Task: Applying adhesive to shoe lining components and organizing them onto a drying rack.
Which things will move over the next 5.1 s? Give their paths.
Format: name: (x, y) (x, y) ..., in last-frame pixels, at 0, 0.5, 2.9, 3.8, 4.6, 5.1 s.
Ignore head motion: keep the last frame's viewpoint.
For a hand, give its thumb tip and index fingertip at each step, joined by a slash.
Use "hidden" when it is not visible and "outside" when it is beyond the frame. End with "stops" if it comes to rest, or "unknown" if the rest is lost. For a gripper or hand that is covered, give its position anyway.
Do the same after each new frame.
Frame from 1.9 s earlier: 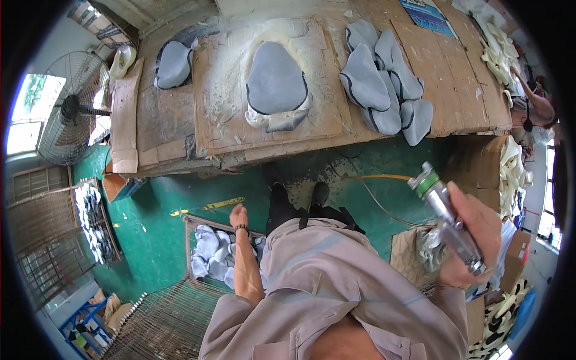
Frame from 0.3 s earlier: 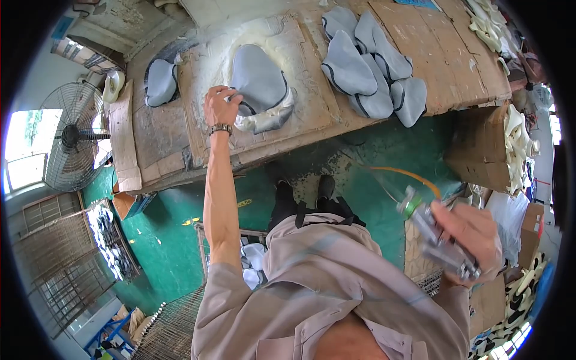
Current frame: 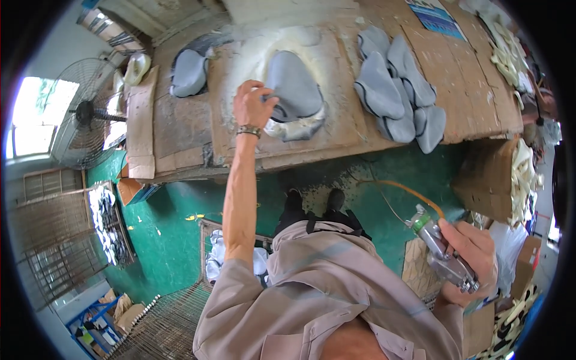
metal spray gun with green collar: (439, 247) (387, 211) (367, 289) (203, 301) (341, 313) (440, 253)
grey shoe lining with black trim: (292, 85) (181, 58) (204, 73) stops
left hand: (270, 99)/(267, 93) (170, 64)/(165, 60) (252, 223)/(252, 222) (255, 233)/(256, 229) (243, 186)/(241, 181) (268, 113)/(260, 104)
right hand: (445, 263)/(446, 225) (391, 228)/(389, 180) (369, 299)/(379, 257) (217, 316)/(187, 279) (342, 327)/(357, 287) (435, 270)/(448, 232)

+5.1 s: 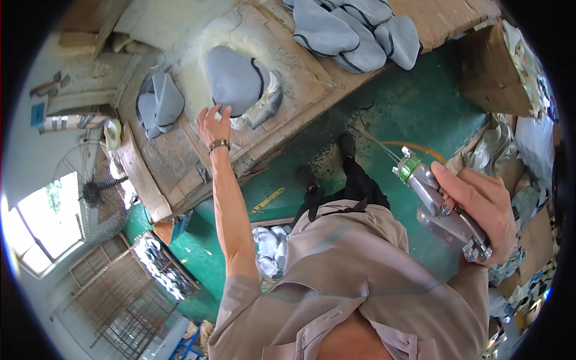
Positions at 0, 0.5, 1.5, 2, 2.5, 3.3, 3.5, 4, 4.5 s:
metal spray gun with green collar: (439, 205) (449, 143) (396, 207) (381, 214) (444, 189) (331, 150) (298, 158) (256, 175) (258, 173)
grey shoe lining with black trim: (235, 81) (233, 78) (205, 101) (205, 101) (219, 90) (176, 166) (170, 204) (121, 163) (144, 135)
left hand: (227, 109)/(217, 105) (226, 112)/(218, 109) (292, 214)/(293, 214) (230, 160)/(226, 156) (231, 108)/(224, 105) (178, 181)/(172, 181) (169, 214)/(165, 215) (120, 184)/(115, 184) (177, 161)/(165, 158)
right hand: (442, 228)/(440, 172) (449, 159)/(444, 95) (402, 249)/(388, 150) (383, 230)/(348, 169) (480, 233)/(463, 158) (337, 160)/(323, 140) (305, 165)/(291, 148) (258, 184)/(254, 160) (262, 183)/(257, 155)

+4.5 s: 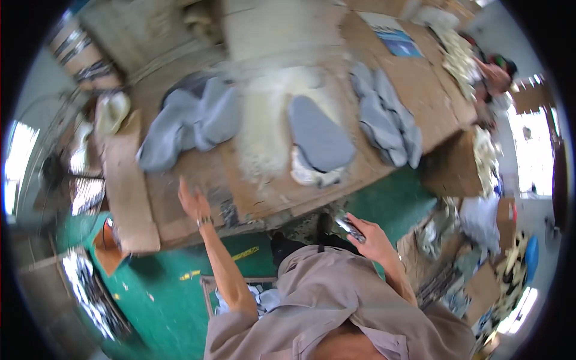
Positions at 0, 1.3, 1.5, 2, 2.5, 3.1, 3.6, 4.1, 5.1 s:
metal spray gun with green collar: (351, 229) (472, 248) (466, 252) (422, 310) (393, 347) (452, 291) (480, 233) (487, 212) (470, 209)
left hand: (197, 190)/(184, 179) (278, 261)/(276, 259) (275, 260)/(272, 258) (269, 278)/(271, 275) (267, 275)/(266, 273) (273, 272)/(272, 269) (306, 277)/(303, 275) (309, 250)/(305, 247) (371, 180)/(356, 160)
right hand: (353, 238)/(353, 214) (482, 267)/(472, 222) (465, 258)/(469, 230) (423, 311)/(426, 292) (400, 348)/(394, 337) (449, 297)/(456, 276) (478, 239)/(482, 216) (487, 225)/(486, 201) (469, 216)/(466, 189)

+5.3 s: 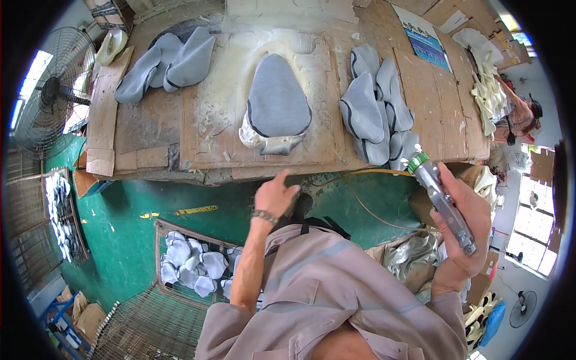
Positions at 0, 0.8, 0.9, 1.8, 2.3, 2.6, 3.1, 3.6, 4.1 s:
metal spray gun with green collar: (441, 200) (451, 254) (445, 263) (453, 283) (449, 260) (408, 254) (315, 239) (364, 256) (415, 300)
grey shoe lining with black trim: (278, 99) (278, 99) (278, 99) (286, 93) (255, 122) (175, 169) (124, 125) (131, 132) (131, 132)
left hand: (299, 187)/(290, 169) (242, 176)/(236, 169) (246, 156)/(240, 146) (260, 95)/(252, 88) (211, 135)/(202, 122) (142, 168)/(136, 158) (119, 157)/(113, 146) (131, 179)/(120, 179) (219, 247)/(217, 242)
right hand: (440, 223)/(450, 172) (442, 266)/(456, 230) (441, 269)/(454, 238) (449, 283)/(465, 257) (446, 270)/(457, 240) (409, 267)/(414, 234) (315, 257)/(315, 212) (359, 276)/(373, 227) (411, 311)/(422, 279)

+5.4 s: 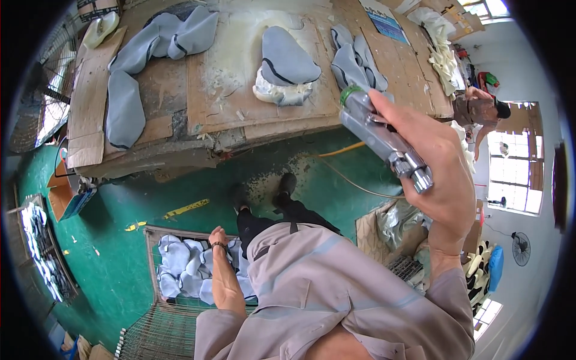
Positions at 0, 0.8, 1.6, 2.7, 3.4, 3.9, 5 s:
metal spray gun with green collar: (382, 137) (403, 218) (454, 157) (457, 130) (453, 144) (460, 142) (457, 149)
left hand: (222, 229)/(220, 224) (221, 223)/(218, 220) (290, 103)/(291, 86) (323, 95)/(329, 76) (272, 155)/(271, 140) (279, 86)/(278, 71) (282, 67)/(280, 62)
right hand: (405, 162)/(375, 101) (406, 228)/(405, 188) (461, 172)/(450, 145) (454, 138)/(456, 115) (450, 152)/(451, 121) (457, 149)/(457, 124) (455, 159)/(457, 133)

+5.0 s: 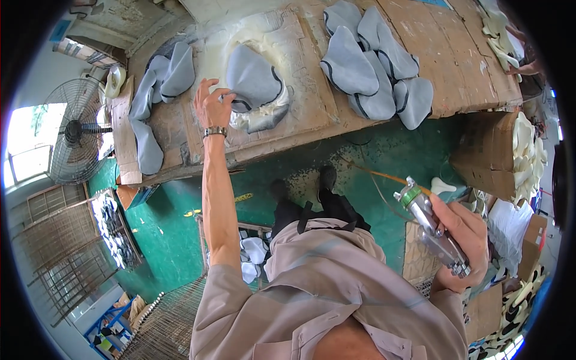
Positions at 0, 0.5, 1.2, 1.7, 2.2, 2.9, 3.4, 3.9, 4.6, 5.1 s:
metal spray gun with green collar: (431, 227) (378, 240) (178, 214) (145, 196) (158, 152) (165, 108) (77, 70) (239, 21) (243, 41) (140, 130)
grey shoe lining with black trim: (252, 78) (252, 76) (160, 121) (173, 134) stops
left hand: (234, 98)/(230, 94) (232, 101)/(228, 97) (146, 147)/(141, 140) (167, 167)/(162, 157) (177, 199)/(172, 189) (224, 256)/(221, 252) (218, 239)/(217, 236) (226, 238)/(225, 235) (238, 254)/(238, 252) (217, 249)/(217, 247)
right hand: (429, 242)/(438, 195) (392, 257)/(396, 204) (249, 234)/(256, 182) (209, 218)/(195, 175) (209, 173)/(209, 137) (191, 128)/(192, 101) (145, 68)/(154, 19) (274, 38)/(298, 15) (272, 49)/(273, 36) (170, 203)/(166, 193)

